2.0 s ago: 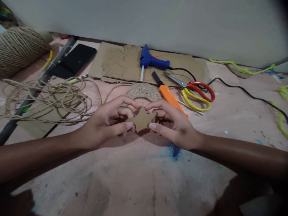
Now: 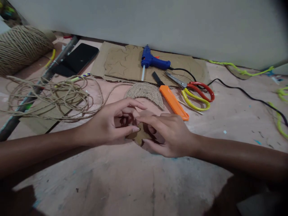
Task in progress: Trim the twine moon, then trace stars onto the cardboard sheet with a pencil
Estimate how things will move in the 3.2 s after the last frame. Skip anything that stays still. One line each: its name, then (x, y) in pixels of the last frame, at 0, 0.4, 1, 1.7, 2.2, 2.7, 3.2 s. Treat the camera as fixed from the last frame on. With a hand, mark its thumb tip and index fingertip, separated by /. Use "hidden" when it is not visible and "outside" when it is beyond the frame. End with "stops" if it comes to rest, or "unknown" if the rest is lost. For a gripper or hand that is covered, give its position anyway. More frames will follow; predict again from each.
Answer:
cardboard star cutout: (140, 134) (144, 120) (142, 122) (137, 128) (141, 122) stops
left hand: (140, 130)/(145, 112) (137, 125)/(126, 128) (137, 120)/(126, 127) (138, 117)/(133, 124) (132, 121)/(126, 131) (132, 118)/(119, 131) (136, 115)/(121, 128)
right hand: (142, 138)/(135, 121) (142, 129)/(148, 111) (147, 132)/(142, 107) (147, 126)/(150, 132) (151, 119)/(154, 127) (154, 116)/(156, 125) (153, 117)/(156, 126)

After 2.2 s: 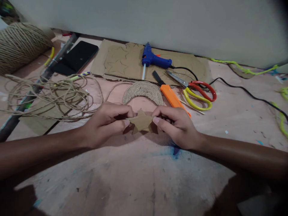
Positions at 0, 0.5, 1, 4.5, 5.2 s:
cardboard star cutout: (142, 122) (143, 121) (142, 120) (140, 131) (140, 131)
left hand: (133, 121)/(127, 131) (132, 117)/(120, 131) (137, 115)/(121, 128) (143, 143)/(146, 137) (129, 130)/(126, 130)

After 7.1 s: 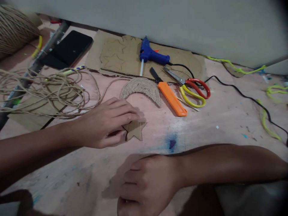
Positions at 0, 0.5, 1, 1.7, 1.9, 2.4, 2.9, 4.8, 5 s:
cardboard star cutout: (135, 129) (136, 129) (136, 127) (135, 127) (135, 127) (135, 127) (135, 127) (131, 136) (131, 136)
cardboard sheet with traced stars: (145, 59) (145, 59) (145, 59) (145, 59) (145, 59) (145, 59) (145, 59) (148, 64) (150, 63)
left hand: (124, 126)/(139, 121) (125, 129)/(136, 121) (126, 127)/(135, 120) (123, 114)/(127, 103) (122, 111)/(128, 99) (121, 110)/(129, 98) (121, 110)/(131, 100) (111, 43)/(105, 42) (116, 54)/(111, 53)
right hand: (119, 198)/(130, 202) (123, 185)/(127, 183) (123, 183)/(132, 188) (120, 183)/(129, 188) (122, 179)/(130, 183) (121, 178)/(129, 178) (122, 180)/(128, 176) (139, 135)/(126, 130) (139, 136)/(125, 129)

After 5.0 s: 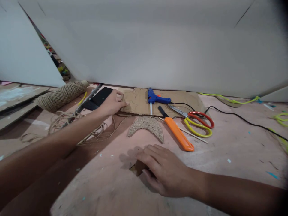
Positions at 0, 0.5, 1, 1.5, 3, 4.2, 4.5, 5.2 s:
cardboard star cutout: (137, 168) (149, 151) (130, 139) (129, 143) (133, 141) stops
cardboard sheet with traced stars: (153, 102) (151, 118) (146, 121) stops
blue hot glue gun: (156, 98) (153, 113) stops
left hand: (129, 98)/(125, 96) (129, 135)/(121, 128) (124, 146)/(126, 133) (124, 148)/(123, 140) (128, 142)/(124, 138) stops
right hand: (145, 168)/(132, 159) (150, 153)/(140, 141) (137, 150)/(132, 136) (140, 147)/(134, 139) (143, 144)/(137, 134) (148, 140)/(139, 132) (144, 142)/(136, 134) (143, 144)/(139, 138)

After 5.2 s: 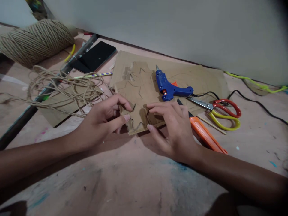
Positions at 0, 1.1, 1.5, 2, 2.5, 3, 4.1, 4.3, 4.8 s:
left hand: (133, 116)/(128, 112) (136, 120)/(128, 113) (128, 117)/(128, 111) (133, 118)/(128, 112) (133, 118)/(128, 112) (132, 117)/(129, 107) (134, 118)/(126, 112) (131, 120)/(125, 115) (134, 117)/(127, 113)
right hand: (151, 122)/(147, 115) (151, 123)/(148, 108) (151, 123)/(148, 110) (151, 123)/(145, 115) (151, 123)/(145, 115) (150, 124)/(145, 114) (151, 121)/(143, 117) stops

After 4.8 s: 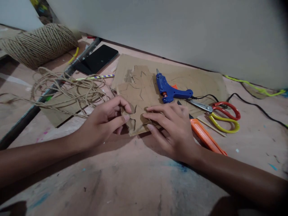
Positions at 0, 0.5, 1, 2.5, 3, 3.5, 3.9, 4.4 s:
cardboard star cutout: (139, 118) (139, 117) (140, 124) (141, 128) (109, 162) stops
cardboard sheet with traced stars: (158, 97) (158, 97) (157, 100) (157, 102) (154, 103) (156, 101) (157, 100) (161, 104)
left hand: (135, 119)/(128, 115) (135, 118)/(128, 114) (130, 124)/(122, 124) (133, 130)/(124, 125) (130, 127)/(124, 124) (128, 126)/(127, 117) (128, 122)/(131, 108) (131, 126)/(135, 117)
right hand: (151, 121)/(142, 118) (156, 122)/(146, 112) (154, 126)/(146, 120) (150, 130)/(149, 120) (149, 154)/(149, 156) (144, 164)/(148, 166) (149, 146)/(147, 145) (192, 132)/(182, 125)

